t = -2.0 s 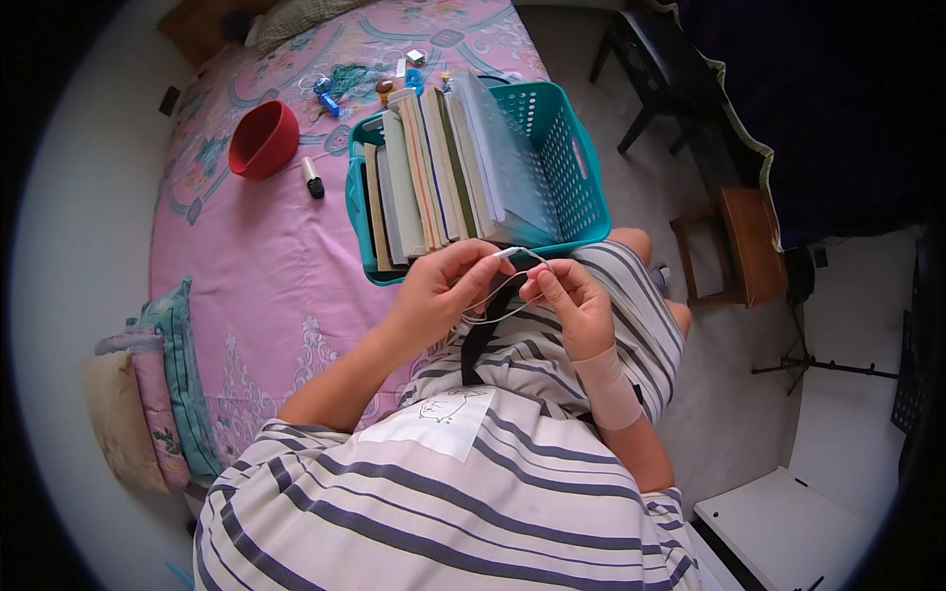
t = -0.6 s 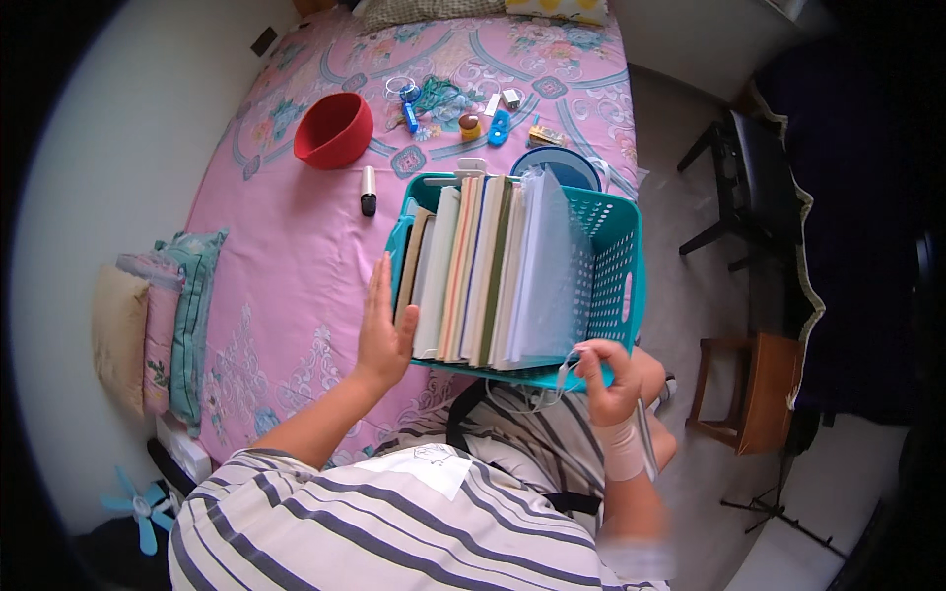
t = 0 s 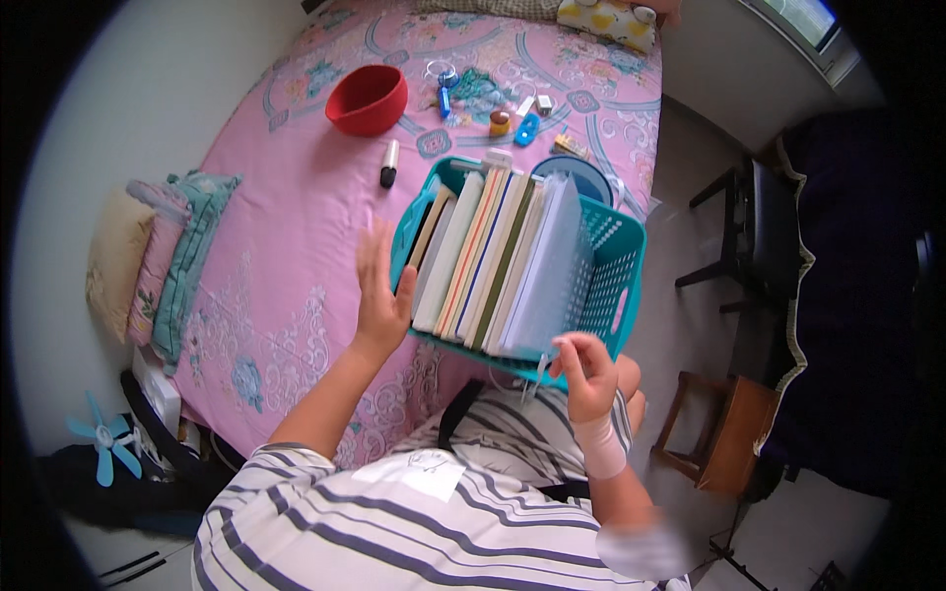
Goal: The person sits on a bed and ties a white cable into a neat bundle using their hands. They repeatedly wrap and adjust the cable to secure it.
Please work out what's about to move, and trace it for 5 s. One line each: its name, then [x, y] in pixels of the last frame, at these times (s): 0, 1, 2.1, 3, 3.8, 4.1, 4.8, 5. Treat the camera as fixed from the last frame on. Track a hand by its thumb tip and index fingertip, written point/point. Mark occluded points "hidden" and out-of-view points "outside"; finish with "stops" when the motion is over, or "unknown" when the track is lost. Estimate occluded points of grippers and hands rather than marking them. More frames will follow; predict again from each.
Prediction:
white earphone cable: [537, 375] [467, 423] [486, 428] [486, 408] [481, 401] [479, 413] [469, 425] [448, 409]
left hand: [410, 274]/[383, 230] [442, 415]/[449, 400] [469, 427]/[475, 410] [462, 401]/[467, 387] [447, 389]/[451, 378] [454, 411]/[461, 396] [430, 410]/[436, 388] [403, 382]/[406, 357]
right hand: [563, 347]/[557, 346] [470, 437]/[473, 410] [506, 433]/[528, 423] [464, 433]/[469, 412] [492, 439]/[487, 416] [496, 436]/[491, 411] [520, 438]/[524, 430] [496, 441]/[502, 433]

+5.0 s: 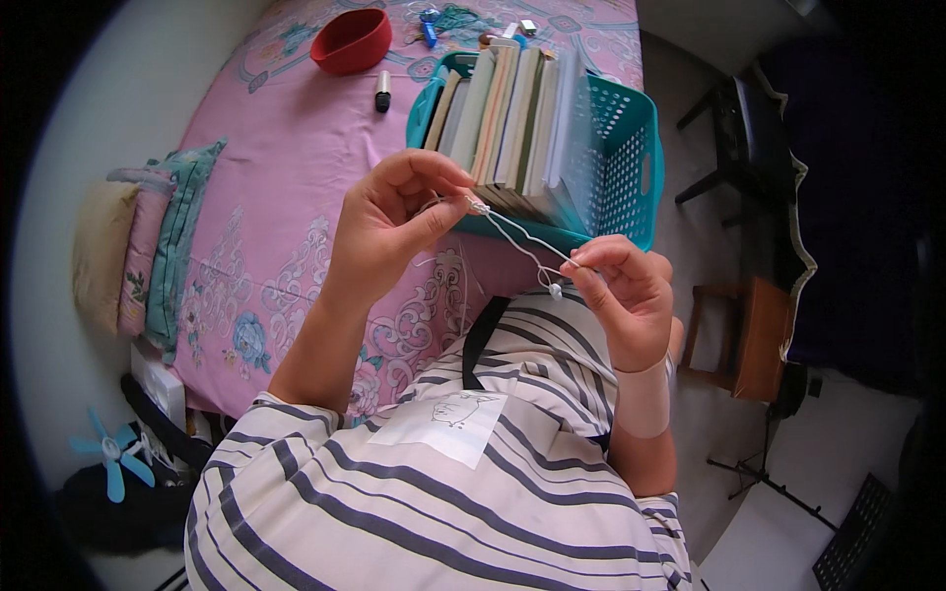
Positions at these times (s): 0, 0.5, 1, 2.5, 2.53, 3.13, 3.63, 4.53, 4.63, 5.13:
white earphone cable: [514, 236] [408, 203] [338, 185] [425, 245] [427, 246] [453, 245] [453, 246] [453, 241] [451, 244] [453, 250]
left hand: [459, 206]/[461, 176] [339, 158]/[334, 136] [273, 168]/[264, 155] [407, 254]/[392, 233] [407, 253]/[393, 233] [432, 251]/[426, 235] [436, 246]/[398, 235] [429, 239]/[394, 239] [433, 244]/[396, 243] [435, 247]/[398, 247]
right hand: [572, 278]/[579, 265] [500, 274]/[487, 267] [471, 276]/[463, 267] [445, 255]/[451, 240] [446, 256]/[453, 240] [459, 255]/[469, 236] [468, 252]/[468, 240] [489, 245]/[497, 228] [472, 254]/[479, 238] [463, 261]/[469, 232]

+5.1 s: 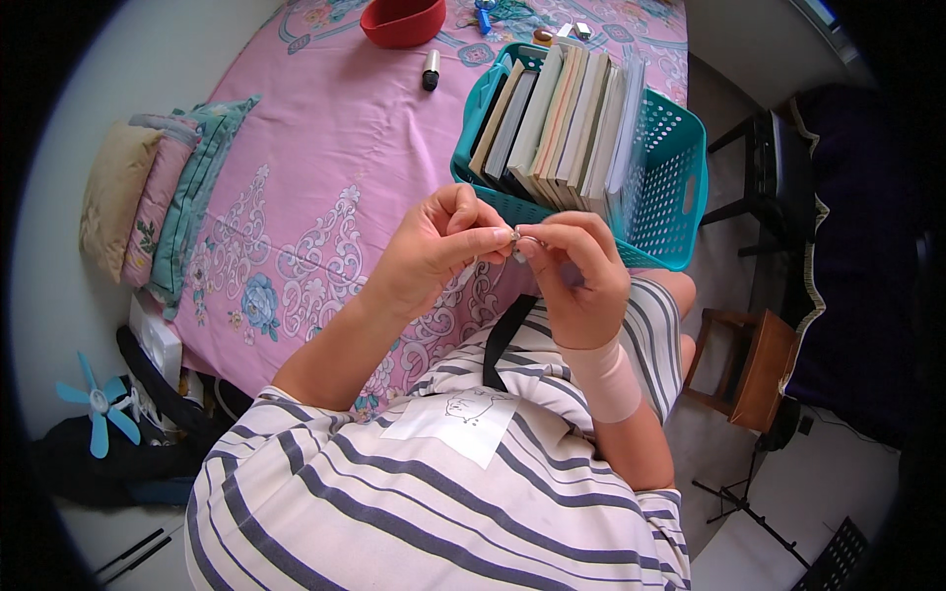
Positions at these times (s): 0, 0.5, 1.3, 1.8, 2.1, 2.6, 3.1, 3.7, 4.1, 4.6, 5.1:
white earphone cable: [517, 238] [526, 240] [528, 248] [527, 235] [527, 242] [523, 251] [501, 224] [497, 228] [506, 233] [522, 249] [530, 250]
left hand: [499, 233]/[459, 226] [504, 232]/[464, 223] [504, 236]/[459, 228] [487, 206]/[453, 206] [497, 220]/[464, 213] [495, 229]/[465, 218] [479, 214]/[459, 196] [484, 229]/[472, 193] [495, 243]/[475, 192] [507, 257]/[489, 213] [501, 255]/[510, 246]
right hand: [525, 251]/[538, 223] [553, 243]/[556, 237] [581, 242]/[568, 253] [624, 233]/[585, 234] [592, 252]/[569, 250] [585, 273]/[558, 263] [549, 357]/[496, 357] [513, 245]/[523, 236] [521, 247]/[530, 236] [524, 254]/[532, 248] [530, 257]/[536, 254]

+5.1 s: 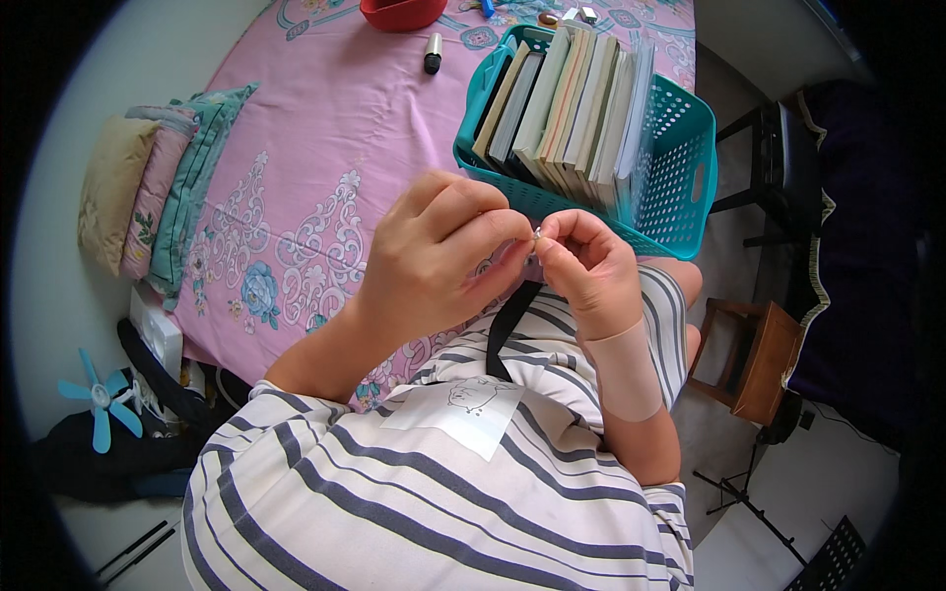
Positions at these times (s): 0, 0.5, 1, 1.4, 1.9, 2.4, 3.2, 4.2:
left hand: [506, 241]/[516, 232] [521, 235]/[524, 225] [490, 228]/[495, 215] [510, 254]/[510, 233] [452, 174]/[475, 196] [462, 180]/[469, 203] [534, 262]/[547, 232] [502, 195]/[498, 182]
right hand: [536, 244]/[543, 240] [545, 242]/[549, 240] [539, 241]/[540, 240] [537, 248]/[538, 246] [545, 246]/[544, 245] [556, 237]/[553, 240] [567, 248]/[578, 236] [564, 259]/[563, 259]

